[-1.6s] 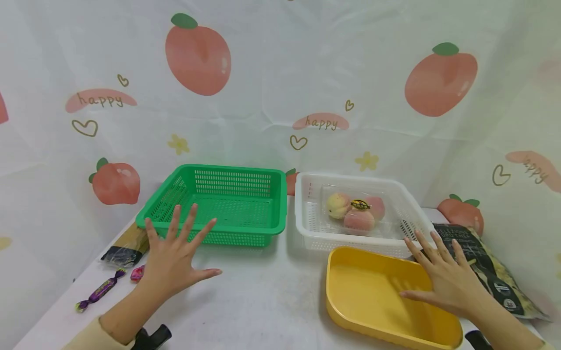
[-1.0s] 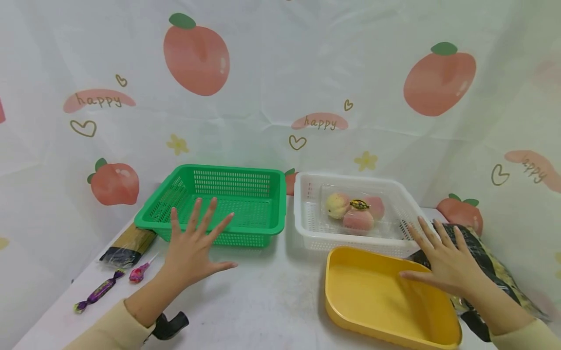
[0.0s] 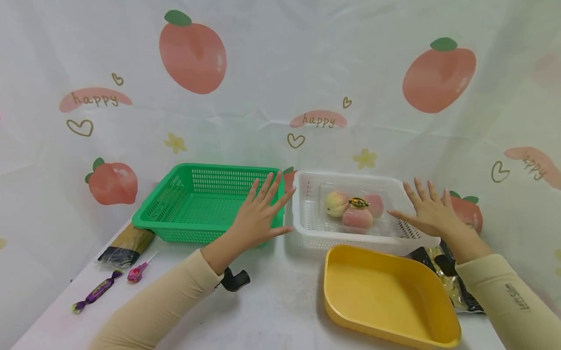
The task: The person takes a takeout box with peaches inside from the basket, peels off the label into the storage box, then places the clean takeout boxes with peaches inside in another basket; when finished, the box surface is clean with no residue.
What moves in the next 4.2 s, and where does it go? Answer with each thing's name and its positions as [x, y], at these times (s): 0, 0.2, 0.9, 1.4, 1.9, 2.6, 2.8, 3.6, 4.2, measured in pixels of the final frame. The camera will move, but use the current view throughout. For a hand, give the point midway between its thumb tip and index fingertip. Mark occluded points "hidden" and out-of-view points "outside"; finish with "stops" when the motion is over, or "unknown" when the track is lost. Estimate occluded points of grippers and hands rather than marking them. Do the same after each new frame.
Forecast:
left hand: [290, 210] [299, 203] [318, 193] [329, 189] [318, 180] [325, 203] [322, 200] [324, 195] [322, 181]
right hand: [398, 196] [401, 187] [406, 179] [409, 199] stops

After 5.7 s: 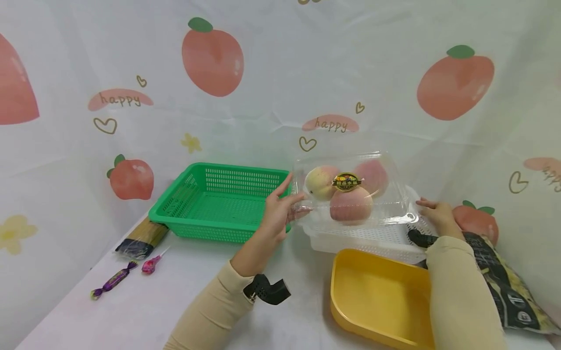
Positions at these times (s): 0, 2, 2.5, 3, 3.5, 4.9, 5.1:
clear plastic takeout box of peaches: [350, 190] [281, 288] [277, 292] [280, 291] stops
round black and gold label: [347, 182] [279, 280] [278, 285] [280, 283] [281, 279] stops
left hand: [295, 183] [220, 271] [224, 278] [227, 275] [236, 258] unknown
right hand: [420, 207] [420, 207] [420, 206] [420, 206] [410, 197] [295, 233] [285, 248]

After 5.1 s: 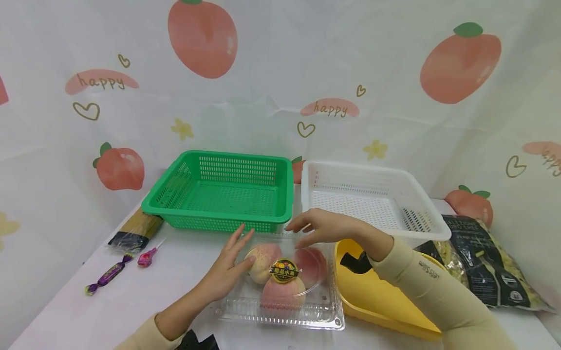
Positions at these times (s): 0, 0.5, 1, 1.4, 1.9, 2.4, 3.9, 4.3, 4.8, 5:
round black and gold label: [284, 271] [284, 271] [284, 271] [284, 271] [284, 272] [284, 272] [282, 263] [294, 255] [315, 251] [324, 249]
right hand: [288, 241] [273, 257] [271, 263] [273, 266] [280, 265] [281, 263] [284, 258] [297, 251] [319, 247] [328, 247]

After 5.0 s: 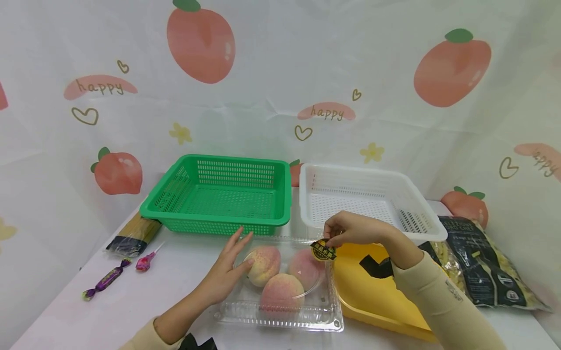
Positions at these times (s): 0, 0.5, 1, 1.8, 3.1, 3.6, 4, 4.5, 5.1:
round black and gold label: [323, 250] [341, 253] [355, 256] [366, 271] stops
right hand: [326, 248] [344, 251] [361, 254] [372, 268] [372, 274] [375, 272] [376, 267] [370, 244] [342, 224]

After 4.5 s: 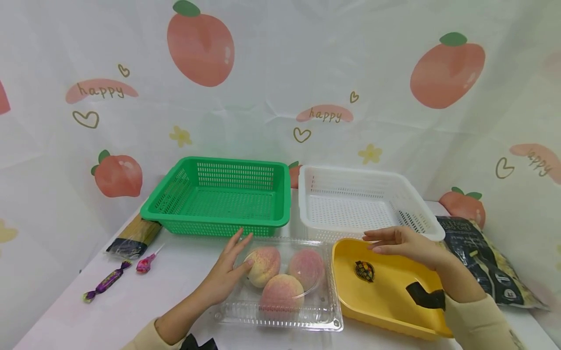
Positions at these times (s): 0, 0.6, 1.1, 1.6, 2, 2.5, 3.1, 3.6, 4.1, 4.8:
right hand: [368, 244] [340, 224] [313, 202] [288, 194] [275, 182] [271, 163] [272, 163] [275, 175] [281, 177] [280, 177]

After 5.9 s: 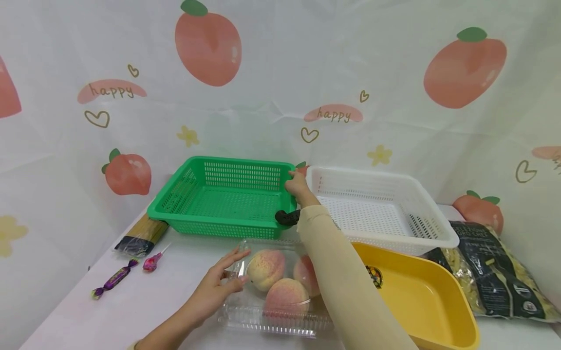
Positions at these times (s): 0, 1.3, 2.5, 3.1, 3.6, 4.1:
clear plastic takeout box of peaches: [286, 286] [228, 288] [220, 288] [204, 278] [193, 247] [203, 209]
left hand: [247, 266] [182, 262] [171, 272] [142, 269] [128, 242] [144, 199]

